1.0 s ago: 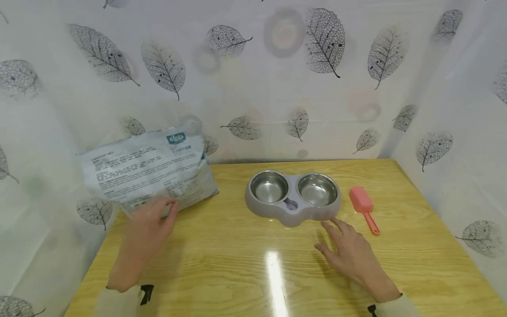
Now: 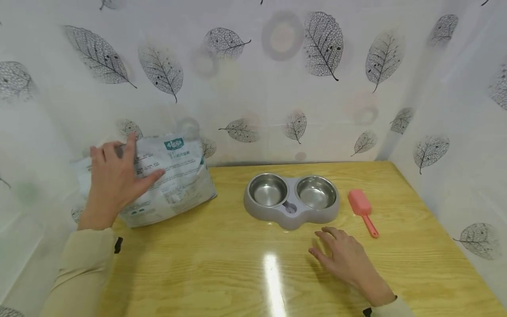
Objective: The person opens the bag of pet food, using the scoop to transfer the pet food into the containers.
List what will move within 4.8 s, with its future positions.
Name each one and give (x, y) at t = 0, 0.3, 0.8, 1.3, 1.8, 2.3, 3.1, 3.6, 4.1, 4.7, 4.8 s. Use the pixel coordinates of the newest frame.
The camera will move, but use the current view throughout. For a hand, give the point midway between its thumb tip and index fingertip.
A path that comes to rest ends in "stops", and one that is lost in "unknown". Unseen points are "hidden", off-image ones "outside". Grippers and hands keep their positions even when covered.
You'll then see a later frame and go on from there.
teal and white pet food bag: (151, 180) (151, 184) (154, 197) (164, 209) (183, 212) (188, 204) (191, 205) (191, 207) stops
left hand: (149, 152) (152, 161) (168, 196) (183, 209) (209, 212) (217, 209) (193, 251) (211, 247) (218, 238) (219, 243) (220, 243)
right hand: (313, 243) (313, 243) (304, 239) (286, 234) (262, 222) (237, 202) (244, 213) (248, 219) (239, 237) (233, 240) (233, 240)

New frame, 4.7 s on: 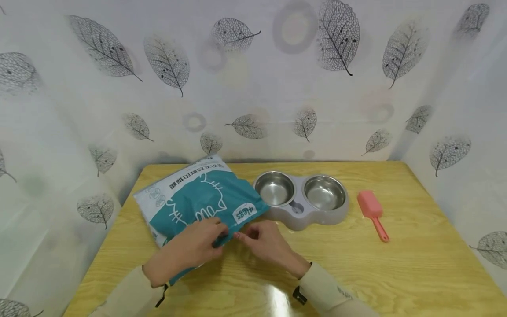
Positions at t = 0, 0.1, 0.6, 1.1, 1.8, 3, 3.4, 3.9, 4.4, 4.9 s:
left hand: (224, 244) (225, 243) (225, 240) (222, 242) (223, 243) (214, 247) (214, 246) (207, 234) (213, 240) (208, 226)
right hand: (238, 241) (238, 241) (237, 241) (236, 235) (238, 236) (243, 236) (247, 241) (248, 247) (255, 233) (258, 233)

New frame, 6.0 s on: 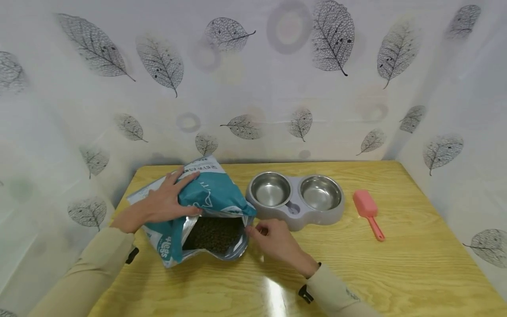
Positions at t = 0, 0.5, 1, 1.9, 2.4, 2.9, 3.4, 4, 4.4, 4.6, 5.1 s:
pink plastic scoop: (368, 208) (368, 208) (368, 209) (378, 202) (292, 235) (244, 252) (235, 247) (237, 246) (237, 245) (236, 243) (237, 235)
right hand: (252, 235) (334, 213) (374, 223) (382, 213) (306, 244) (253, 260) (242, 255) (247, 255) (250, 255) (249, 253) (253, 243)

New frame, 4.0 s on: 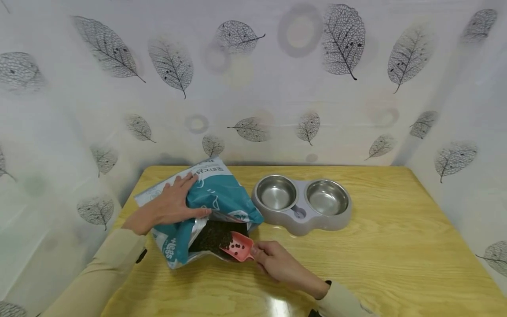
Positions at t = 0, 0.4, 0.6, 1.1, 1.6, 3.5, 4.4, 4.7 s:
pink plastic scoop: (242, 248) (243, 248) (241, 246) (243, 237) (283, 199) (279, 216) (245, 252) (240, 248)
right hand: (252, 258) (255, 258) (254, 256) (258, 246) (289, 210) (293, 227) (253, 258) (248, 255)

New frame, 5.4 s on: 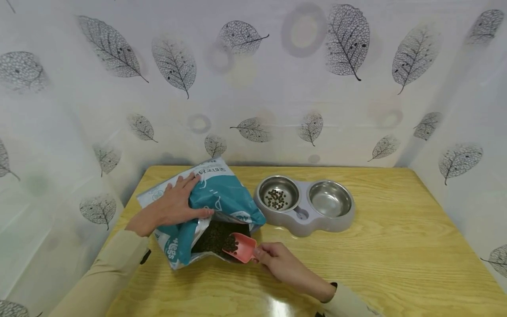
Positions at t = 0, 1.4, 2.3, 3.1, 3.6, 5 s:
pink plastic scoop: (243, 249) (253, 229) (282, 199) (292, 192) (291, 191) (267, 246)
right hand: (252, 258) (268, 243) (288, 212) (298, 208) (297, 205) (283, 256)

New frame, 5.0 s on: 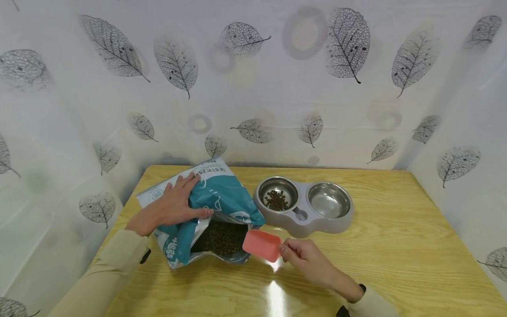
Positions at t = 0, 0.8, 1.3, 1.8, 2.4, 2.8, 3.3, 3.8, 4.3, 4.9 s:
pink plastic scoop: (266, 247) (248, 253) (240, 248) (243, 248) (246, 241) (268, 208) (289, 197) (291, 192) (292, 191) (261, 239)
right hand: (282, 256) (254, 260) (247, 256) (255, 257) (261, 252) (280, 221) (294, 208) (296, 208) (297, 207) (278, 246)

